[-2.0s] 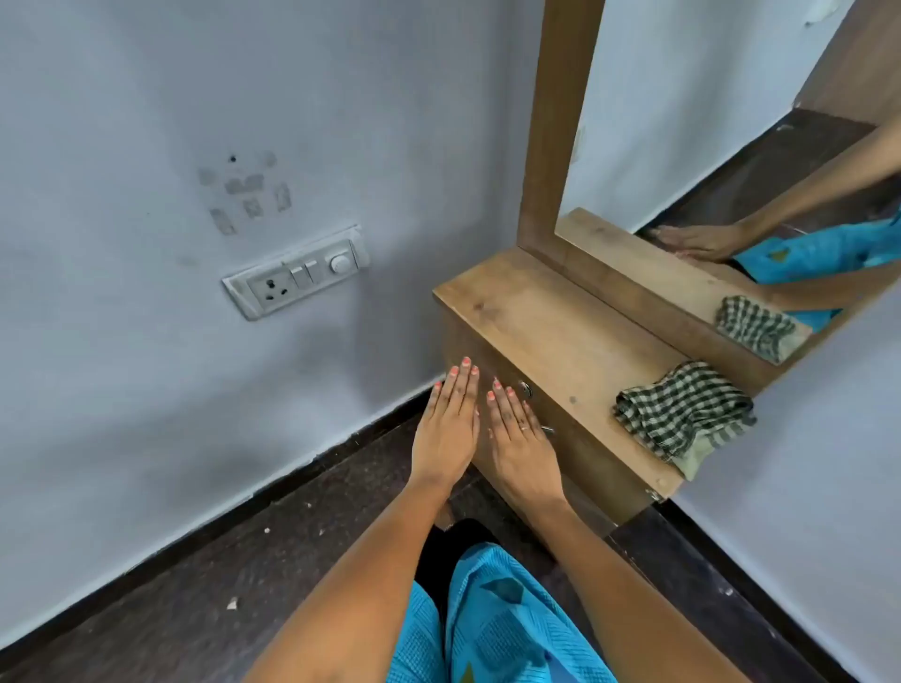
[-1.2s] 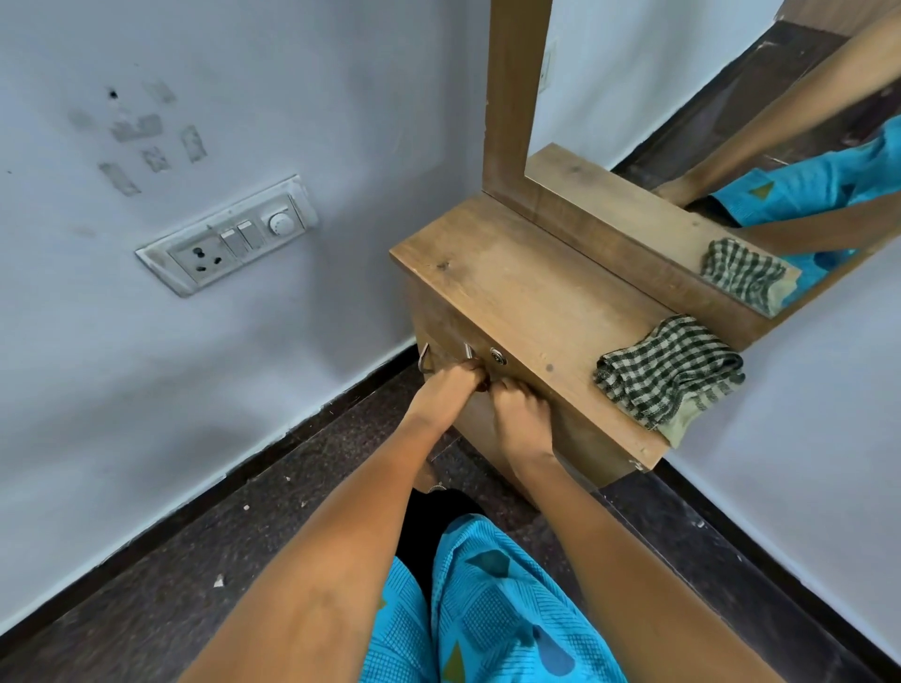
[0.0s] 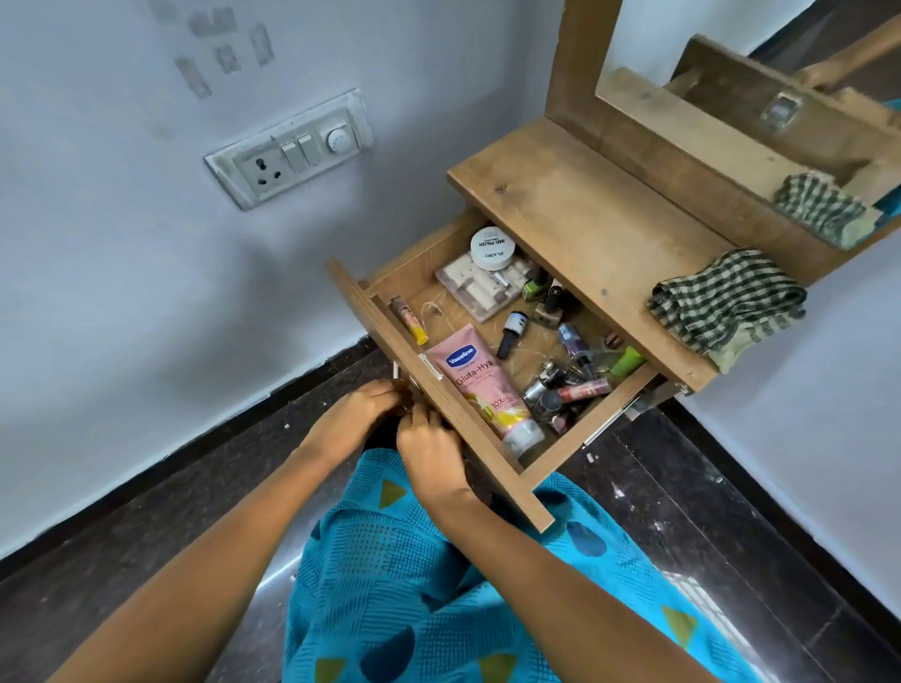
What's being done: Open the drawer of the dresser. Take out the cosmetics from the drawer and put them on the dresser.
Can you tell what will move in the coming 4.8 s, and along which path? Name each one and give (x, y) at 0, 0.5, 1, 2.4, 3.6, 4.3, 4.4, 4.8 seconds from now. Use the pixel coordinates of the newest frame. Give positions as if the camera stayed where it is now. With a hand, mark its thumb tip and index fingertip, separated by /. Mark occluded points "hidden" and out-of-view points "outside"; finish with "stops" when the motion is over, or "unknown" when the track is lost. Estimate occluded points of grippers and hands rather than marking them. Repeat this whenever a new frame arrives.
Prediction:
wooden dresser drawer: (493, 359) (475, 373) stops
pink Vaseline tube: (483, 387) (483, 387) (483, 387) (456, 393) (619, 197) (647, 197) stops
left hand: (392, 416)/(415, 394) (367, 439)/(390, 412) (363, 422)/(369, 398) (434, 324)/(422, 329) (590, 209)/(590, 203) (633, 213)/(628, 208) (631, 214)/(625, 209) (592, 215)/(598, 208)
right hand: (410, 483)/(416, 465) (372, 519)/(385, 476) (384, 442)/(380, 423) (452, 404)/(466, 393) (626, 240)/(663, 184) (671, 229)/(694, 185) (671, 228)/(694, 184) (644, 229)/(652, 200)

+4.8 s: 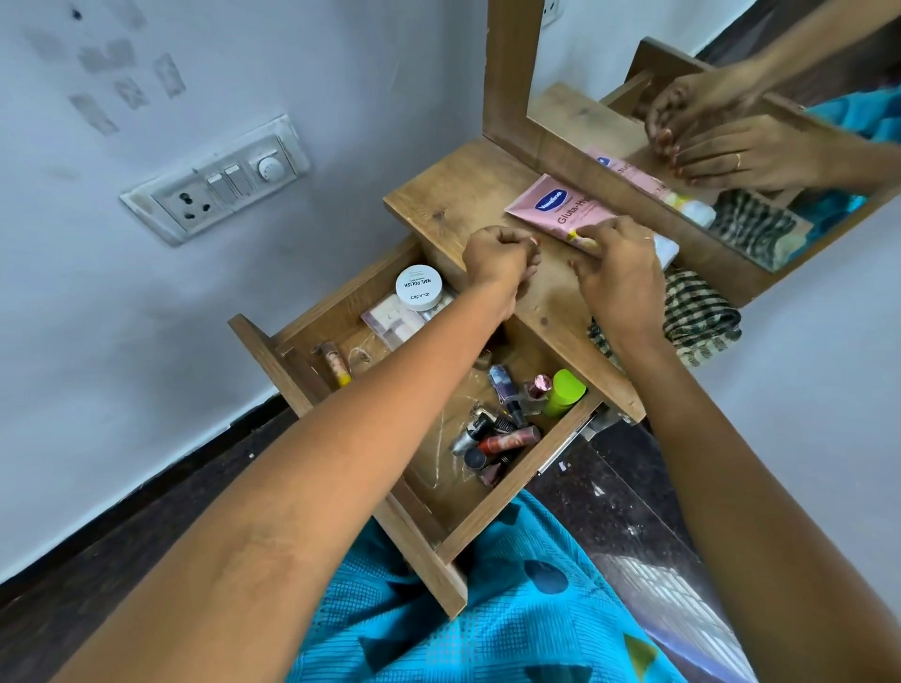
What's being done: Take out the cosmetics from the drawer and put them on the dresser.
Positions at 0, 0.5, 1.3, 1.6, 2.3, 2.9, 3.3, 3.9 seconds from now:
clear plastic box: (400, 317) (415, 329) (390, 318) (384, 313) (355, 322) (300, 282) (355, 201) (394, 160)
round white jar: (418, 287) (418, 287) (411, 283) (412, 284) (390, 289) (363, 243) (419, 190) (452, 168)
left hand: (529, 242)/(532, 237) (399, 317)/(396, 305) (390, 324)/(384, 322) (395, 322)/(383, 318) (368, 326)/(362, 322) (331, 284)/(320, 288) (389, 217)/(376, 221) (419, 197)/(411, 196)
right hand: (579, 256)/(586, 225) (444, 293)/(443, 270) (406, 298)/(420, 269) (409, 300)/(420, 271) (381, 308)/(399, 273) (353, 271)/(369, 224) (409, 216)/(427, 173) (440, 187)/(460, 149)

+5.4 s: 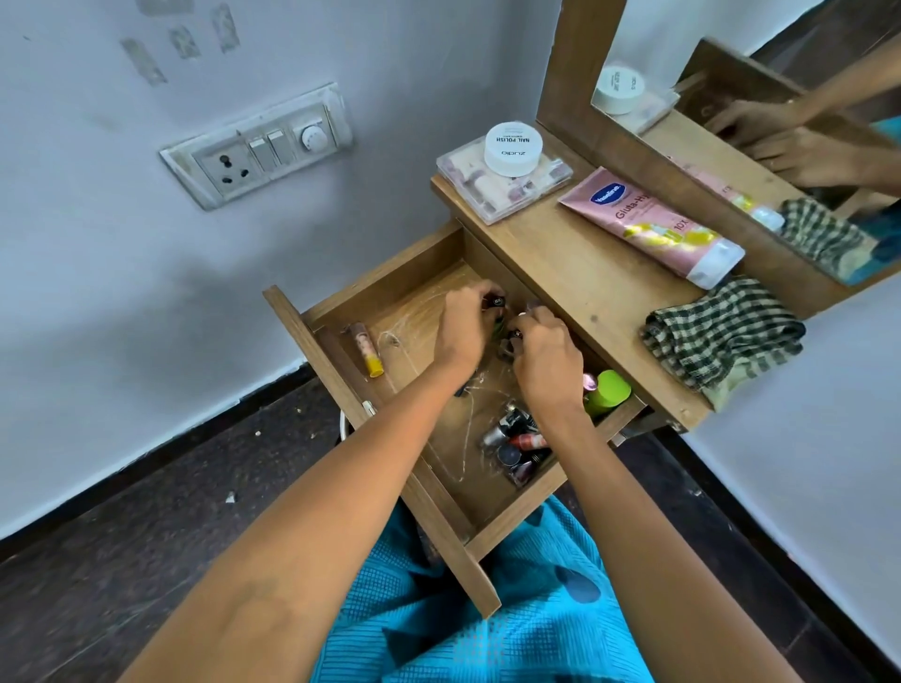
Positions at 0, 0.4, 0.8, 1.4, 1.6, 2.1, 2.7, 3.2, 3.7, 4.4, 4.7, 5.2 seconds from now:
green nail polish with black cap: (496, 313) (482, 320) (481, 251) (519, 207) (520, 203) (521, 201) stops
beige nail polish with black cap: (510, 342) (508, 343) (522, 266) (547, 202) (546, 201) (546, 203) (549, 194) stops
dark nail polish with white cap: (521, 328) (521, 328) (521, 328) (521, 328) (521, 328) (521, 328) (521, 328) (511, 327) (512, 325) (530, 271) (562, 236) (569, 216)
lilac glitter nail polish: (533, 312) (533, 312) (533, 312) (533, 312) (533, 312) (533, 312) (533, 312) hidden hidden (556, 262) (586, 214) (586, 181)
left hand: (495, 313)/(502, 295) (474, 305)/(484, 287) (474, 219)/(481, 193) (510, 178)/(519, 154) (506, 178)/(526, 153) (512, 190)/(516, 150) (493, 305)/(504, 283) (508, 333)/(523, 315) (511, 325)/(524, 317) (527, 265)/(526, 237) (561, 227)/(559, 201) (574, 201)/(571, 186)
right hand: (529, 340)/(517, 321) (531, 337)/(507, 314) (560, 242)/(531, 217) (586, 173)/(552, 156) (583, 170)/(549, 152) (577, 185)/(556, 142) (561, 289)/(537, 281) (542, 326)/(527, 307) (536, 338)/(525, 338) (601, 235)/(581, 214) (630, 188)/(606, 174) (600, 169)/(592, 156)

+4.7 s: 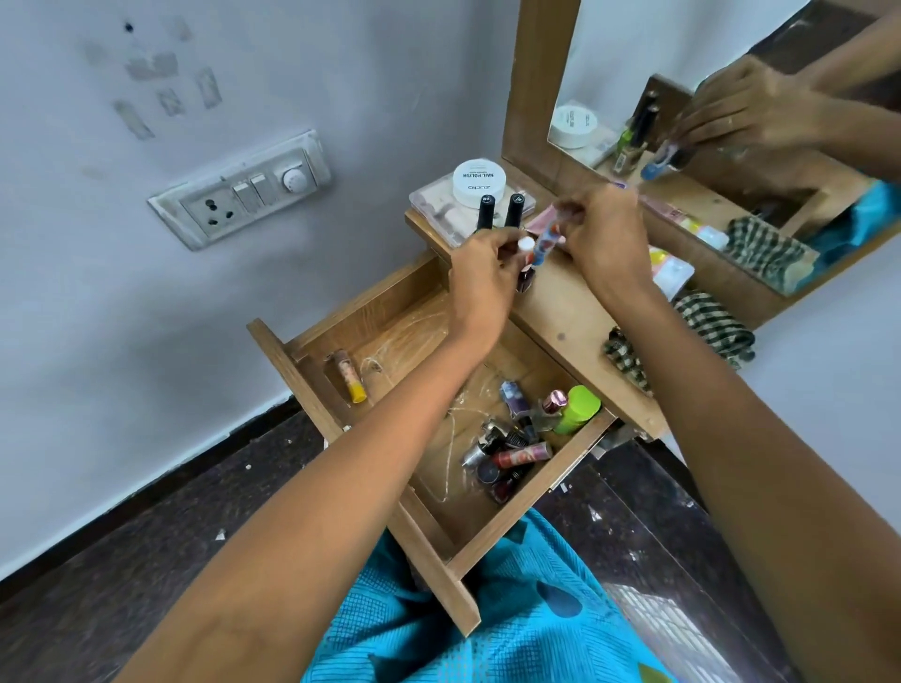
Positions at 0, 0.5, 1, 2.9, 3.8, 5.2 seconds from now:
dark nail polish with white cap: (525, 262) (532, 243) stops
lilac glitter nail polish: (546, 241) (546, 211) stops
yellow and pink lip balm: (349, 377) (349, 377) (349, 377) (372, 354) (452, 282) (512, 248)
black gel polish with white label: hidden hidden hidden (435, 407) (502, 299) (550, 240)
left hand: (522, 254)/(520, 231) (534, 230)/(531, 215) (526, 237)/(529, 211) (358, 371)/(358, 366) (459, 307)/(451, 288) (494, 282)/(498, 259)
right hand: (582, 216)/(561, 204) (556, 200)/(548, 188) (560, 216)/(551, 190) (441, 392)/(424, 393) (509, 286)/(511, 263) (568, 243)/(565, 218)

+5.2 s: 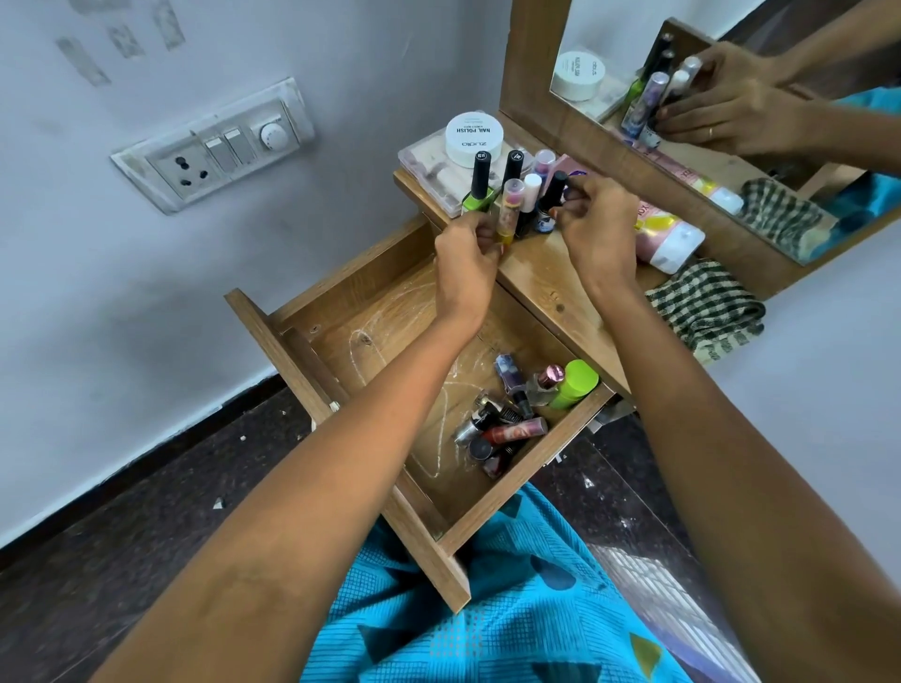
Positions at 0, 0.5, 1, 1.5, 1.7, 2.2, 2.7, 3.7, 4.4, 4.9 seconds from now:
glass perfume bottle with pink cap: (543, 384) (543, 384) (543, 384) (545, 381) (540, 379) (519, 360) (588, 231) (614, 238) (619, 232) (619, 232)
lime green bottle: (573, 384) (573, 384) (571, 388) (574, 380) (569, 382) (554, 376) (631, 255) (655, 252) stops
left hand: (489, 249)/(494, 224) (459, 353)/(483, 347) (513, 390)/(517, 364) (541, 398)/(543, 372) (534, 394)/(544, 368) (529, 369)/(521, 336) (599, 249)/(586, 204) (585, 269)/(583, 229) (480, 376)/(507, 351) (504, 370)/(516, 364)
right hand: (570, 207)/(567, 178) (536, 311)/(527, 298) (575, 384)/(573, 351) (561, 400)/(591, 371) (557, 395)/(584, 368) (544, 384)/(583, 344) (626, 251)/(676, 209) (659, 255)/(691, 215) (515, 431)/(506, 410) (529, 413)/(516, 396)

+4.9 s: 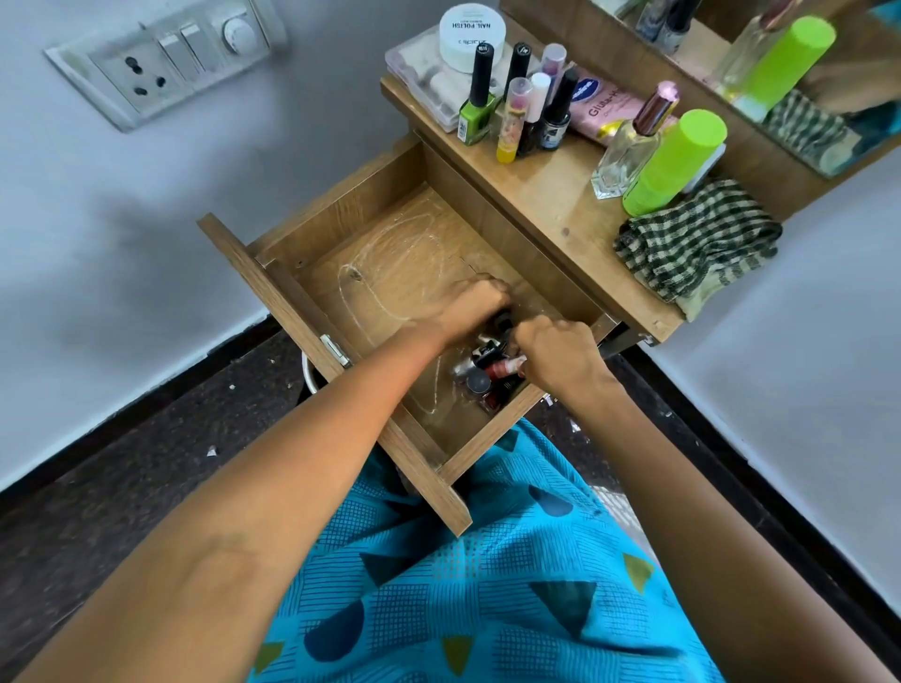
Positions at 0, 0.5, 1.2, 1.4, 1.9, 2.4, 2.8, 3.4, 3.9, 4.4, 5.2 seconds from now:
purple-blue nail polish: (500, 318) (485, 270) (504, 153) (504, 141) (499, 126) stops
red and pink lip balm: (507, 366) (529, 327) (543, 156) (543, 139) (542, 131) stops
nail polish with silver cap: (472, 362) (472, 362) (472, 362) (472, 362) (472, 362) (472, 362) (472, 362) (476, 356) (483, 360) (470, 335) (537, 185)
pale gold nail polish with black cap: (499, 346) (499, 346) (499, 346) (499, 346) (499, 346) (499, 346) (499, 346) (499, 345) (498, 345) (504, 339) (580, 195)
left hand: (504, 302)/(515, 298) (489, 279)/(493, 252) (513, 174)/(498, 141) (503, 161)/(490, 130) (495, 152)/(487, 121) (485, 163)/(481, 132) (473, 226)/(478, 199) (470, 349)/(470, 333) (477, 373)/(478, 351) (470, 350)/(468, 328) (536, 208)/(521, 171)
right hand: (530, 345)/(516, 328) (534, 334)/(523, 309) (558, 154)/(550, 146) (538, 139)/(551, 105) (537, 146)/(550, 125) (528, 161)/(541, 136) (542, 205)/(548, 180) (535, 333)/(528, 315) (520, 343)/(514, 319) (494, 346)/(516, 318) (569, 194)/(580, 170)

